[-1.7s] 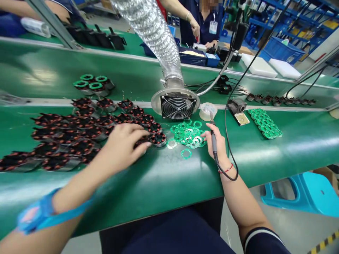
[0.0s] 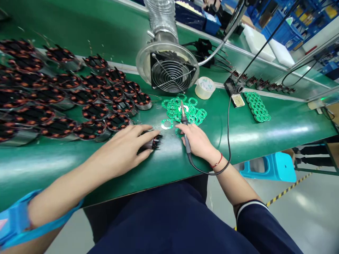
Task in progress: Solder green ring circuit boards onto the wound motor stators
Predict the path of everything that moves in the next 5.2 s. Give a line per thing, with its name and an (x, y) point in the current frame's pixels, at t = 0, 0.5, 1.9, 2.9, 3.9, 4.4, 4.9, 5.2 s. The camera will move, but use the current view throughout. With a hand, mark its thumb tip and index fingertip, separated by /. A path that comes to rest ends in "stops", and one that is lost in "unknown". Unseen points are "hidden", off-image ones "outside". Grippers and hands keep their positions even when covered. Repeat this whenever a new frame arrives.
soldering iron: (186, 133) (184, 135) (201, 147) (202, 147) (183, 143) (191, 144) (175, 135) (181, 142)
copper-wound motor stator: (153, 142) (149, 141) (155, 145) (156, 145) (164, 149) (172, 147) (168, 139) (170, 142)
green ring circuit board: (179, 131) (179, 131) (179, 131) (179, 131) (170, 152) (184, 146) (170, 135) (170, 137)
left hand: (151, 148)/(160, 135) (154, 149)/(150, 131) (161, 149)/(161, 136) (161, 148)/(160, 137) (161, 153)/(164, 142) (160, 154)/(163, 148) (160, 142)/(166, 132) (168, 143)/(169, 132)
right hand: (184, 135)/(174, 128) (181, 138)/(171, 127) (191, 142)/(192, 143) (192, 144)/(193, 141) (163, 149)/(171, 129) (176, 151)/(179, 128) (164, 138)/(160, 123) (173, 143)/(168, 125)

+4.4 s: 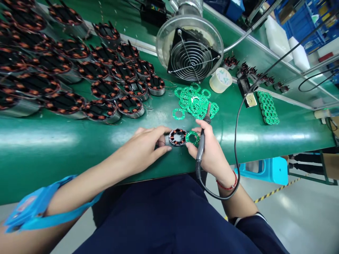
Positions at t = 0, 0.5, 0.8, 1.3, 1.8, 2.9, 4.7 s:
soldering iron: (202, 138) (187, 128) (193, 135) (195, 133) (187, 130) (203, 147) hidden
copper-wound motor stator: (176, 138) (174, 130) (177, 133) (174, 135) (174, 133) (177, 136) (177, 133)
green ring circuit board: (192, 139) (179, 126) (179, 128) (176, 133) (175, 130) (178, 134) (177, 132)
left hand: (170, 144)/(172, 139) (171, 132)/(176, 123) (179, 134)/(180, 123) (178, 137)/(183, 129) (172, 140)/(167, 129) (168, 130)/(164, 133) unknown
right hand: (187, 144)/(192, 120) (176, 129)/(173, 113) (184, 135)/(182, 115) (185, 135)/(186, 119) (180, 138)/(174, 116) (188, 140)/(184, 124) unknown

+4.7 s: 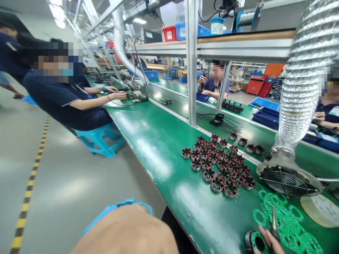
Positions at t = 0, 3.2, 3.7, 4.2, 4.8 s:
bunch of wound stators: hidden (223, 137) (215, 133) hidden hidden
bunch of wound stators: hidden hidden (235, 139) (235, 139) (228, 137)

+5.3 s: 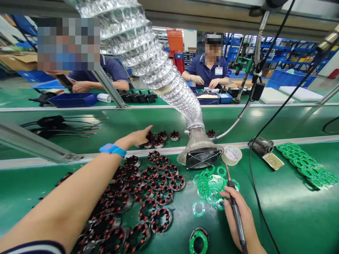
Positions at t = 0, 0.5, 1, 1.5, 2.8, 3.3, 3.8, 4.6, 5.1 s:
soldering iron: (235, 210) (235, 209) (239, 204) (239, 209) (234, 214) (237, 208) (238, 210) (213, 242) outside
copper-wound motor stator: (199, 241) (199, 241) (199, 241) (199, 241) (199, 241) (199, 241) (199, 241) (201, 248) (198, 252)
green ring circuit board: (199, 243) (199, 243) (199, 243) (199, 243) (199, 243) (199, 243) (199, 243) (200, 247) (198, 252)
bunch of wound stators: (155, 139) (165, 138) (136, 143) hidden hidden hidden hidden hidden hidden
bunch of wound stators: hidden hidden (164, 141) (164, 141) (179, 138) (165, 140) (123, 193) hidden hidden
right hand: (226, 200)/(223, 189) (226, 198)/(222, 188) (231, 193)/(227, 183) (228, 197)/(225, 187) (224, 202)/(219, 190) (227, 196)/(222, 185) (224, 195)/(221, 186) outside/(195, 222) outside/(192, 240)

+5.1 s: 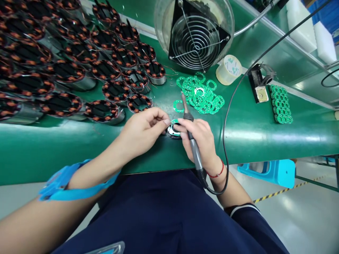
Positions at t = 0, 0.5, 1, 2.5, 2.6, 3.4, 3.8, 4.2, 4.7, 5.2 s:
soldering iron: (192, 138) (212, 143) (199, 136) (199, 144) (206, 145) (209, 141) (193, 135) (194, 141) (194, 139) (193, 138)
left hand: (170, 122)/(166, 125) (164, 122)/(162, 123) (165, 121)/(163, 123) (164, 120)/(163, 124) (163, 120)/(163, 124) (164, 120)/(161, 124) (172, 133)/(172, 114) (178, 134)/(179, 118) (178, 136)/(182, 120) (169, 142)/(166, 118)
right hand: (181, 133)/(171, 120) (200, 142)/(190, 133) (183, 131)/(181, 112) (187, 139)/(185, 120) (193, 140)/(191, 123) (199, 137)/(200, 118) (176, 132)/(184, 112) (183, 137)/(187, 120) (179, 132)/(187, 118) (181, 129)/(186, 116)

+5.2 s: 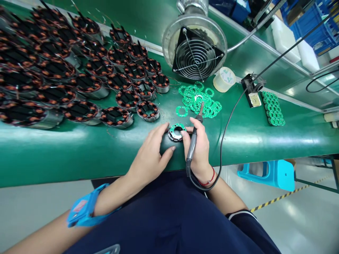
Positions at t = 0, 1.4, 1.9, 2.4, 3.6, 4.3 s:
soldering iron: (194, 139) (211, 132) (210, 125) (191, 120) (216, 141) (217, 140)
copper-wound motor stator: (176, 134) outside hidden hidden hidden hidden
green ring circuit board: (177, 131) outside hidden hidden hidden hidden
green ring circuit board: (182, 111) (182, 111) (182, 111) (184, 116) (187, 123) (187, 123)
copper-wound motor stator: (117, 118) (117, 118) (117, 118) (156, 150) (171, 128) (172, 129)
left hand: (172, 144)/(169, 122) outside unknown
right hand: (183, 131)/(187, 119) (197, 125)/(201, 114) (200, 122)/(198, 110) (186, 121)/(180, 108) (208, 135)/(204, 133) (210, 133)/(205, 133)

